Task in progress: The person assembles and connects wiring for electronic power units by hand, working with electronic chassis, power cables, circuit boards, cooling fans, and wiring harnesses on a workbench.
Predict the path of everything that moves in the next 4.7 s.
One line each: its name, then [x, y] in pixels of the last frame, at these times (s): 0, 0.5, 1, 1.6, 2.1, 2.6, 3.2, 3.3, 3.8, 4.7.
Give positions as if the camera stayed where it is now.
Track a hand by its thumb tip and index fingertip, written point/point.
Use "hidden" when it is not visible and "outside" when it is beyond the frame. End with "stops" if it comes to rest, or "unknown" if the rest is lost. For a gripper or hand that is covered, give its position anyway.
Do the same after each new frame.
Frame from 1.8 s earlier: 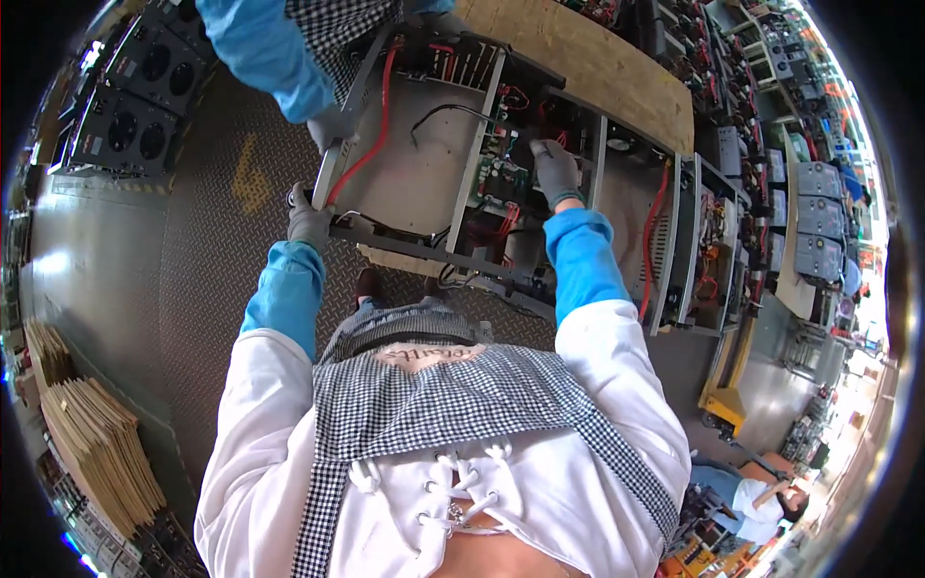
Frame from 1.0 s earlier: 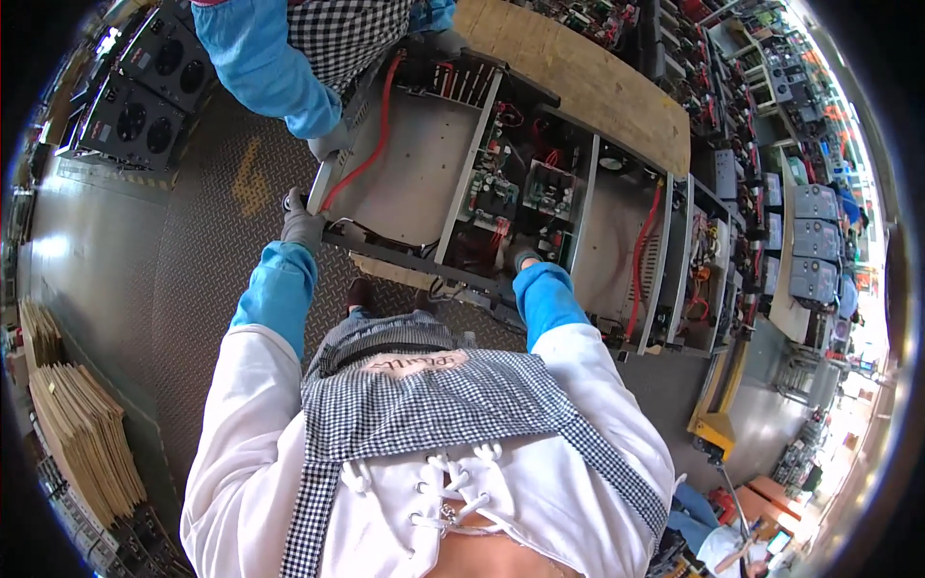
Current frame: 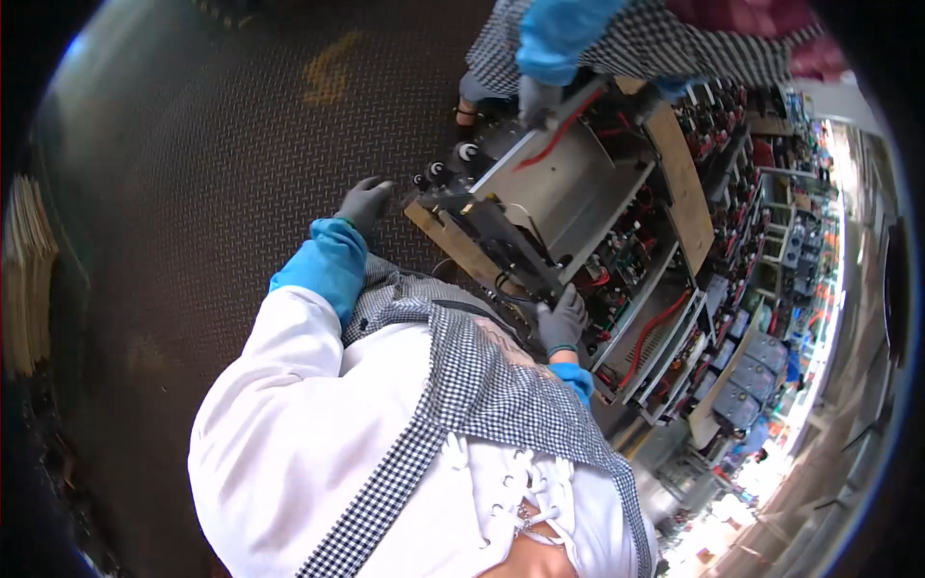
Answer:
large open metal chassis with red cables and casters: [585, 238] [576, 208] stops
left hand: [382, 184]/[380, 180] [279, 295]/[279, 303] [283, 125]/[280, 134] [253, 79]/[247, 83] [285, 65]/[285, 67] [302, 28]/[304, 27] outside outside outside outside
right hand: [544, 303]/[574, 284] [530, 290]/[571, 279] [517, 168]/[519, 175] [458, 126]/[470, 141] [376, 146]/[389, 162] [420, 46]/[424, 57] outside/[475, 5] outside/[486, 5] outside outside

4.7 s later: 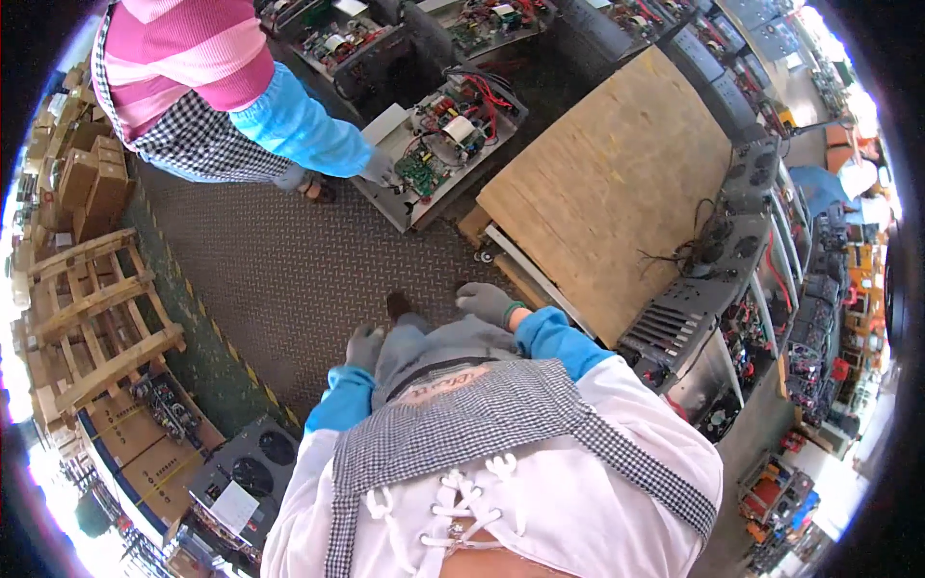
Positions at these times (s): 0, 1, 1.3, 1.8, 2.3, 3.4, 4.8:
open power unit with green circuit board and white transformer: [441, 147] [367, 207] [371, 207] [349, 229] [291, 370] [279, 318] [454, 145]
left hand: [380, 333]/[373, 332] [302, 259]/[305, 255] [305, 263]/[309, 261] [301, 307]/[302, 302] [252, 442]/[255, 437] [231, 429]/[241, 420] [243, 239]/[253, 228]
right hand: [459, 305]/[458, 300] [335, 289]/[338, 289] [329, 289]/[330, 288] [327, 331]/[329, 325] [309, 484]/[305, 469] [289, 479]/[283, 454] [387, 299]/[400, 275]

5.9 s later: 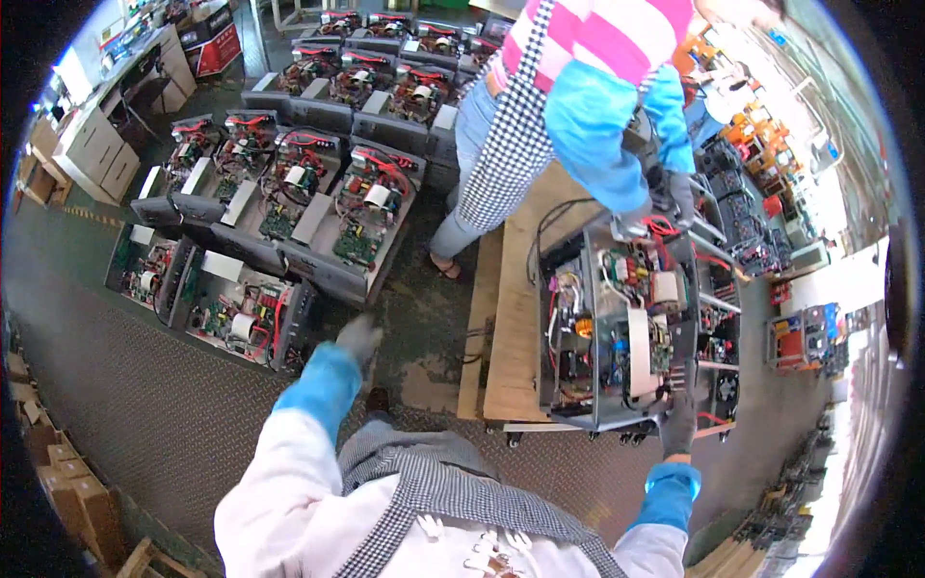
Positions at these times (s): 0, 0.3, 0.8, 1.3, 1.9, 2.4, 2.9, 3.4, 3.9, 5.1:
open power unit with green circuit board and white transformer: [622, 325] [611, 305] [628, 300] [625, 312] [640, 292] [639, 290] [646, 303] [652, 308] [639, 326] [663, 301]
left hand: [374, 333]/[363, 320] [405, 174]/[406, 161] [379, 195]/[376, 195] [389, 317]/[388, 315] [581, 230]/[570, 217] [577, 211]/[577, 202] [580, 252]/[577, 243] [572, 261]/[575, 250] [498, 307]/[499, 305] [389, 275]/[381, 271]
right hand: [662, 404]/[670, 393] [664, 394]/[669, 381] [672, 393]/[679, 375] [677, 401]/[684, 380] [680, 389]/[684, 378] [632, 392]/[654, 401] [665, 425]/[679, 428] [673, 416]/[684, 418] [703, 377]/[719, 377] [608, 257]/[606, 271]

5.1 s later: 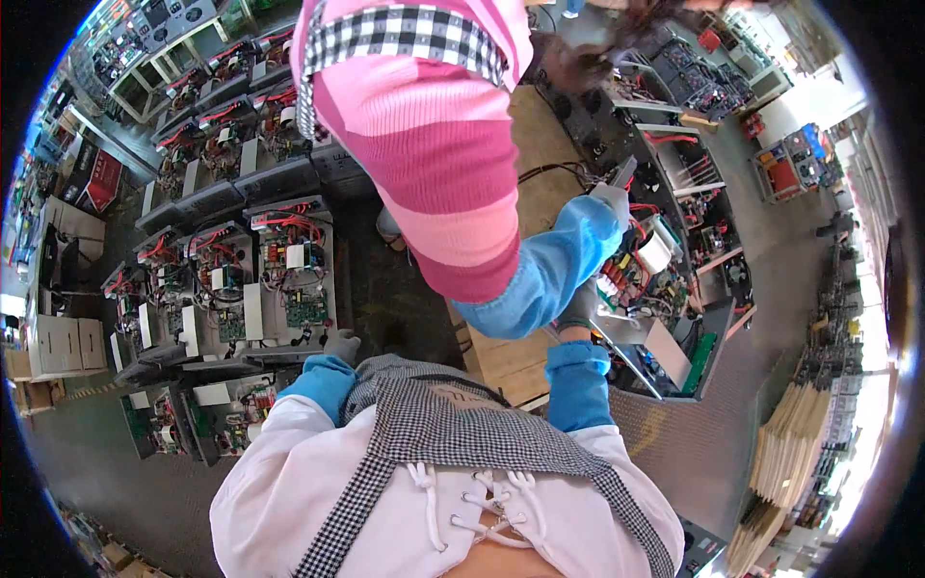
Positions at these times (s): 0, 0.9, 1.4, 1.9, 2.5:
open power unit with green circuit board and white transformer: [650, 296] [593, 256] [603, 222] [601, 210] [604, 208]
left hand: [360, 342]/[351, 333] [358, 254]/[354, 249] [366, 243]/[363, 244] [329, 289]/[327, 287] [345, 237]/[340, 240]
right hand: [577, 259]/[579, 262] [553, 261]/[585, 256] [591, 231]/[615, 234] [583, 213]/[608, 206] [583, 210]/[605, 200]

